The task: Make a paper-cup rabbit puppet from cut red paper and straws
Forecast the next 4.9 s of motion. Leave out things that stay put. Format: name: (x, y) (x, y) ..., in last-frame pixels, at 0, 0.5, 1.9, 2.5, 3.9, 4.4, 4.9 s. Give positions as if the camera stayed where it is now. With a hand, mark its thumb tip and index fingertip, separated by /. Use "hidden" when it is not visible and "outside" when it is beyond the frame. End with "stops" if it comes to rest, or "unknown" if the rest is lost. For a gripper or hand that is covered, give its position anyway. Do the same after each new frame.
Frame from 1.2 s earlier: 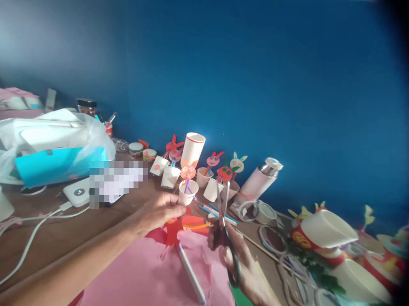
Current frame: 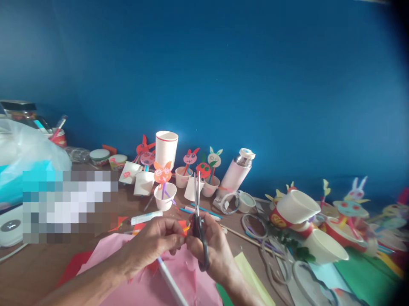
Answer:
black-handled scissors: (197, 216) (188, 222) (180, 235) (179, 235) (196, 222) (197, 222) (200, 221)
small round red paper piece: (185, 235) hidden (171, 221) (170, 221) (180, 247) (180, 241) (181, 236)
right hand: (188, 240)/(190, 222) (183, 248)/(181, 230) (170, 266)/(173, 242) (170, 272)/(172, 245) (183, 242)/(188, 226) (184, 239)/(188, 227) (185, 236)/(189, 228)

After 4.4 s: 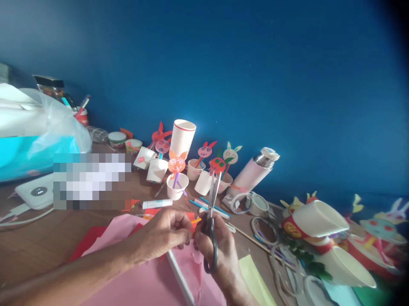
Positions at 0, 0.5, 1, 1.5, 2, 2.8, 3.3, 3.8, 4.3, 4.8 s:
black-handled scissors: (210, 217) (214, 217) (202, 219) (185, 230) stops
small round red paper piece: (192, 233) (194, 228) (189, 217) (182, 206) (182, 209) stops
left hand: (195, 236)/(191, 239) (201, 232)/(197, 231) (191, 215)/(187, 219) (181, 207)/(181, 210) (182, 210)/(183, 213) stops
right hand: (196, 232)/(200, 219) (198, 229)/(201, 221) (189, 234)/(192, 224) (180, 259)/(180, 235) (181, 257)/(179, 235) (180, 261)/(181, 238) (181, 260)/(181, 237) (181, 261)/(180, 239) (180, 262)/(179, 237) (179, 262)/(180, 241)

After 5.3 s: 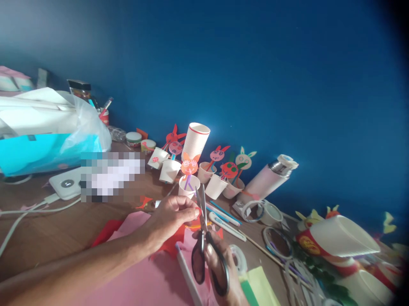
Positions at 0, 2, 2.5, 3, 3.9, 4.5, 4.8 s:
black-handled scissors: (204, 229) (136, 293) stops
small round red paper piece: (197, 212) (195, 208) (208, 218) (212, 215) (217, 226) (215, 227) (214, 229)
left hand: (200, 209)/(198, 215) (196, 202)/(194, 209) (213, 211)/(208, 215) (213, 214)/(207, 217) (216, 214)/(215, 233) (215, 217)/(214, 235) (214, 220)/(214, 239)

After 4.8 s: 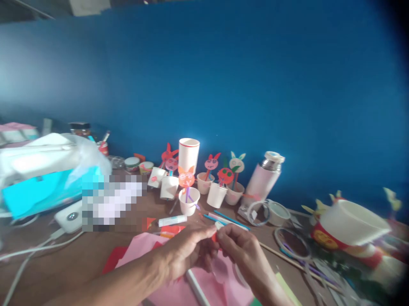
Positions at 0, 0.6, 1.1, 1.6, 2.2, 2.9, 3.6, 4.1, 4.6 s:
small round red paper piece: (215, 236) hidden hidden (210, 228) (212, 227) (213, 229) (198, 210) (200, 210) hidden
jagged red paper scrap: (177, 265) (177, 265) (177, 265) (177, 265) (177, 265) (177, 265) (177, 265) (177, 265) (223, 237)
left hand: (214, 227)/(217, 246) (215, 230)/(220, 241) (214, 230)/(219, 241) (209, 220)/(213, 233) (212, 223)/(211, 233) (210, 224)/(209, 235) (201, 207)/(200, 211) (200, 207)/(200, 212) (215, 228)/(216, 230)
right hand: (216, 233)/(217, 246) (213, 240)/(213, 233) (212, 241)/(213, 237) (220, 229)/(214, 226) (215, 233)/(212, 222) (218, 234)/(213, 228) (201, 255)/(196, 257) (191, 256)/(190, 233) (236, 243)/(235, 253)

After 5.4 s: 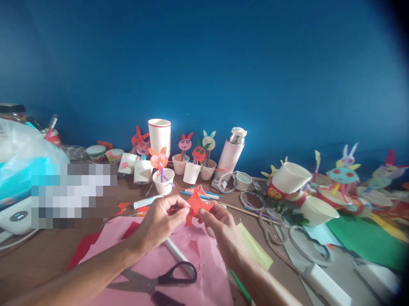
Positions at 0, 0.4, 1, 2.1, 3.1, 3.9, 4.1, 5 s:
left hand: (190, 209)/(190, 214) (194, 212)/(195, 208) (193, 206)/(195, 222) (192, 213)/(193, 221) (190, 209)/(193, 220) (193, 213)/(193, 219) (191, 211)/(191, 216) (189, 208)/(188, 217)
right hand: (201, 209)/(198, 211) (199, 211)/(195, 218) (201, 210)/(193, 214) (201, 212)/(198, 213) (202, 211)/(203, 225) (202, 211)/(199, 223) (208, 207)/(200, 219) (191, 220)/(190, 229)

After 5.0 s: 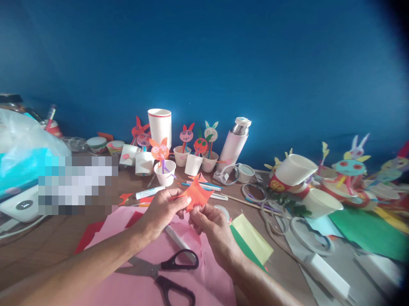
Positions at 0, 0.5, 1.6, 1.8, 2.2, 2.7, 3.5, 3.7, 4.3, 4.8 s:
jagged red paper scrap: (196, 195) (196, 195) (201, 198) (201, 198) (201, 199) (201, 199) (197, 197) (196, 197) (188, 183) (189, 183)
left hand: (191, 198)/(189, 207) (190, 201)/(189, 207) (190, 197)/(191, 211) (190, 197)/(191, 211) (192, 200)/(192, 211) (194, 202)/(194, 213) (193, 204)/(192, 209) (193, 204)/(192, 209) (183, 188)/(180, 195) (183, 189)/(179, 195)
right hand: (193, 210)/(192, 219) (193, 209)/(192, 217) (198, 208)/(197, 218) (198, 209)/(197, 218) (198, 208)/(197, 218) (199, 208)/(198, 220) (194, 209)/(194, 216) (193, 210)/(193, 217) (179, 248)/(179, 250) (165, 283)/(172, 270)

